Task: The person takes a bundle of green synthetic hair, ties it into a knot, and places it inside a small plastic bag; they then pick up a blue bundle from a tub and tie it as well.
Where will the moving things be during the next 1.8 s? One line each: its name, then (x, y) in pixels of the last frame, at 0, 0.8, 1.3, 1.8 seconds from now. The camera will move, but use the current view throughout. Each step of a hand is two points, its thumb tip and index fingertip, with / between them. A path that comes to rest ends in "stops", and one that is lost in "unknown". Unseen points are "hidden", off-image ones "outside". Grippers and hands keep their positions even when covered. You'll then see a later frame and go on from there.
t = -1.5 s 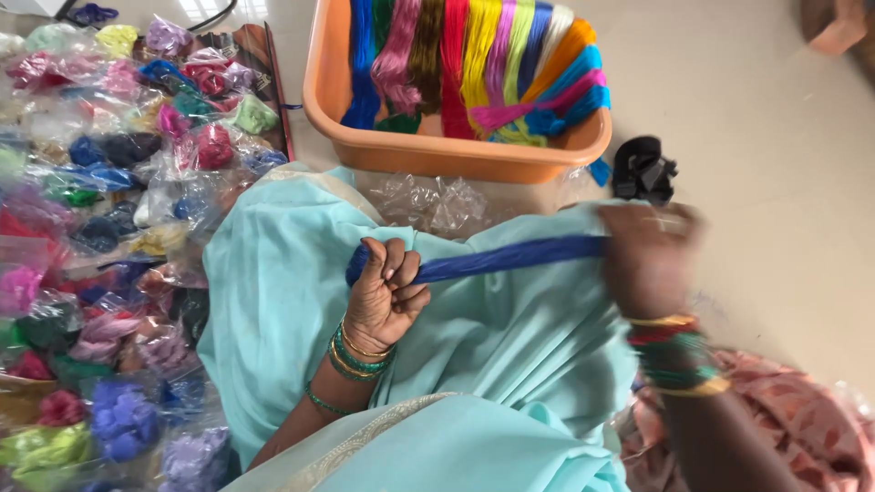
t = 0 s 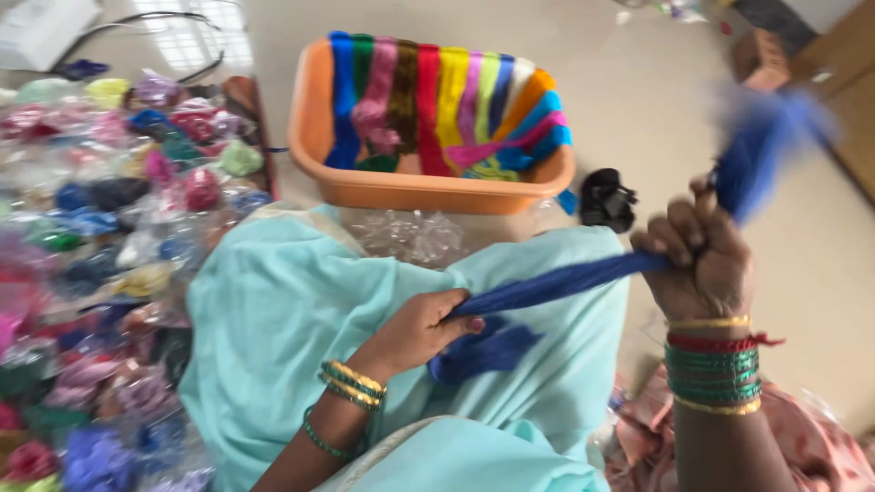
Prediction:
dark blue synthetic hair bundle: (567, 282) (523, 301) (491, 296) (497, 301)
left hand: (483, 330)/(473, 331) (426, 302)/(420, 290) (403, 289)/(403, 290) (408, 299)/(405, 297)
right hand: (709, 202)/(695, 205) (686, 309)/(675, 333) (583, 314)/(579, 281) (668, 342)/(665, 302)

